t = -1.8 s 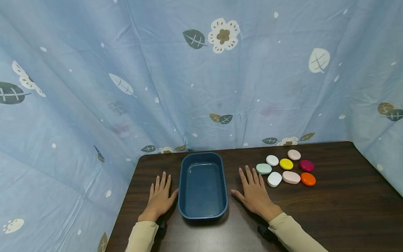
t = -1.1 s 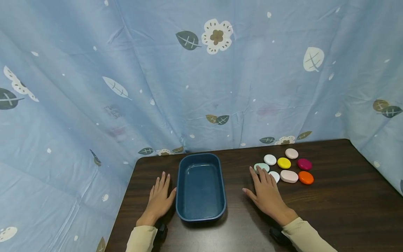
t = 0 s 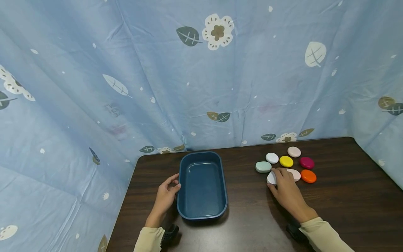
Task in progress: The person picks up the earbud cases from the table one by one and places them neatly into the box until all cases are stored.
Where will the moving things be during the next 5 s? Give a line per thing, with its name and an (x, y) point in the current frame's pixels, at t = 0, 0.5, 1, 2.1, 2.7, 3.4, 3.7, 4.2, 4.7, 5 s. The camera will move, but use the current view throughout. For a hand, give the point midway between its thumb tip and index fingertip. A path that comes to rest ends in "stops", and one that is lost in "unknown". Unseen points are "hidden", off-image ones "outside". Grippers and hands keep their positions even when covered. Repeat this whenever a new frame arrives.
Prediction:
white oblong earbud case: (273, 177) (272, 179) (258, 177) (219, 170) (206, 170) (198, 167) (195, 169) stops
right hand: (271, 180) (269, 181) (256, 179) (216, 171) (202, 171) (193, 169) (192, 170) (194, 167) (212, 162) (232, 160)

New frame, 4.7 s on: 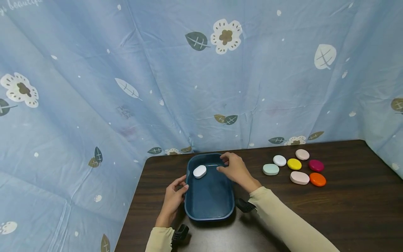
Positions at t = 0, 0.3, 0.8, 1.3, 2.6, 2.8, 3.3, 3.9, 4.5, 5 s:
mint green earbud case: (271, 169) (271, 169) (271, 169) (271, 168) (269, 169) (269, 170) (265, 172) (253, 168) (235, 168) (219, 170)
right hand: (219, 164) (239, 162) (262, 169) (273, 171) (270, 172) (269, 173) (266, 175) (253, 172) (235, 171) (218, 172)

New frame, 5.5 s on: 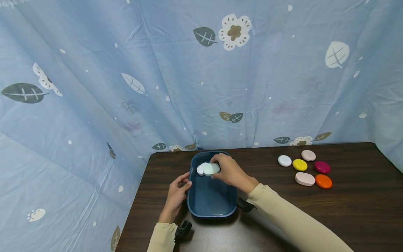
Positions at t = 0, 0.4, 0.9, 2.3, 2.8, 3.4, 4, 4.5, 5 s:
mint green earbud case: (212, 169) (206, 172) (205, 176) (203, 181) stops
right hand: (210, 172) (204, 175) (203, 180) (242, 169) (268, 176) (291, 180) (306, 182) (308, 181) (303, 182)

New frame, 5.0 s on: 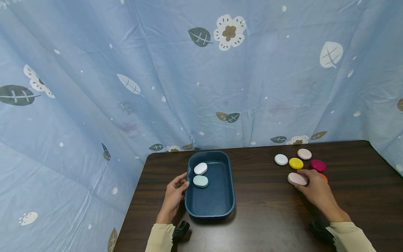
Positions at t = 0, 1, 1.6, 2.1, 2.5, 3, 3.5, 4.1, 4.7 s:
pale pink oblong earbud case: (298, 179) (283, 178) (264, 172) (245, 167) (234, 163) (223, 162) (217, 162) (214, 166) (212, 166)
right hand: (299, 181) (283, 180) (263, 174) (245, 169) (232, 165) (221, 164) (216, 165) (213, 167) (211, 164)

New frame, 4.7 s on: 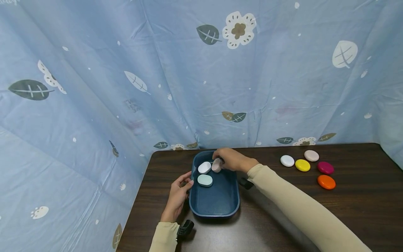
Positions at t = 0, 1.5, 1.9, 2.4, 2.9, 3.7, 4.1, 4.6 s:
white round earbud case: (287, 161) (287, 161) (287, 161) (287, 161) (288, 160) (284, 164) (280, 166) (271, 167)
right hand: (216, 164) (283, 167) (292, 165) (293, 164) (291, 162) (283, 165) (279, 168) (270, 169)

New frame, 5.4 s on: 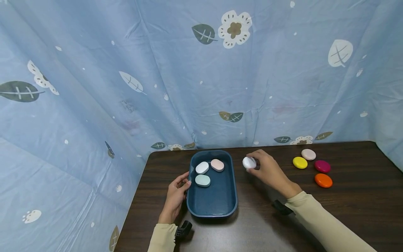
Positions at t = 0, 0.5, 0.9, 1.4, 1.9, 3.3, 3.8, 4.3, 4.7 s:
white round earbud case: (249, 163) (237, 164) (229, 165) (219, 166) (215, 168) (221, 181) stops
right hand: (247, 165) (235, 166) (225, 167) (216, 169) (212, 171) (229, 168) (269, 172) (309, 179) (324, 179)

